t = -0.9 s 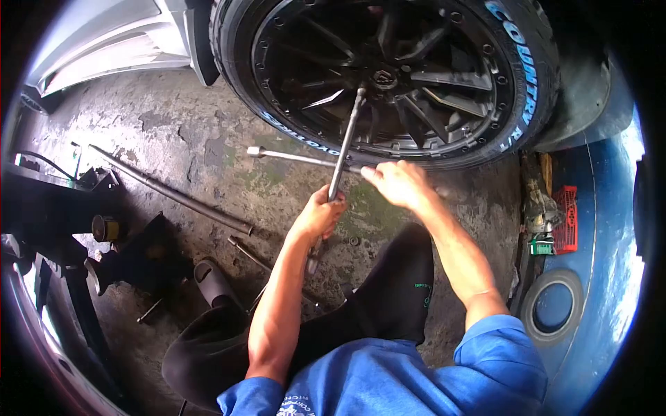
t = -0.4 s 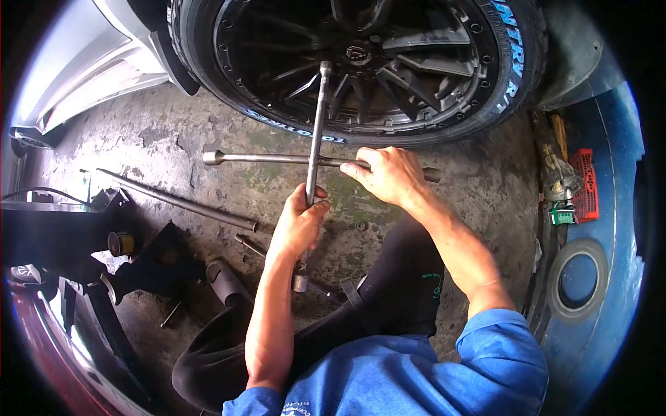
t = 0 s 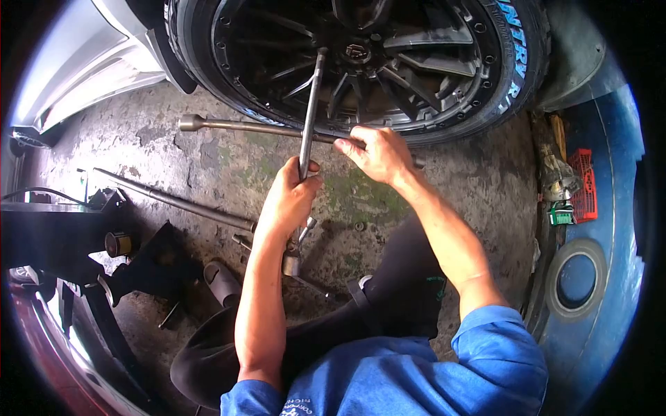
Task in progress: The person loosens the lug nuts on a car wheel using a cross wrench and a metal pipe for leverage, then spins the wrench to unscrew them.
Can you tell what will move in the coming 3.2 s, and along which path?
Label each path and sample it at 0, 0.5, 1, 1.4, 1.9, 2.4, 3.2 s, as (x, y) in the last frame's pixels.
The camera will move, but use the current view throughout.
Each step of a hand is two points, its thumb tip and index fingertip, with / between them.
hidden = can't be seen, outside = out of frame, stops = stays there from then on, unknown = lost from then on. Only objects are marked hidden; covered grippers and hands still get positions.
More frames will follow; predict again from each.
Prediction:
metal cross wrench: (308, 135) (303, 129) (299, 129) (300, 131) (290, 131) (308, 145) (340, 130)
left hand: (318, 177)/(314, 169) (311, 166)/(308, 161) (305, 159)/(303, 143) (309, 162)/(309, 154) (312, 153)/(313, 152) (322, 182)/(318, 174) (337, 154)/(321, 139)
right hand: (337, 146)/(357, 146) (325, 141)/(341, 145) (168, 108)/(198, 95) (268, 93)/(286, 51) (344, 110)/(367, 91) (380, 158)/(411, 146) (348, 147)/(356, 148)

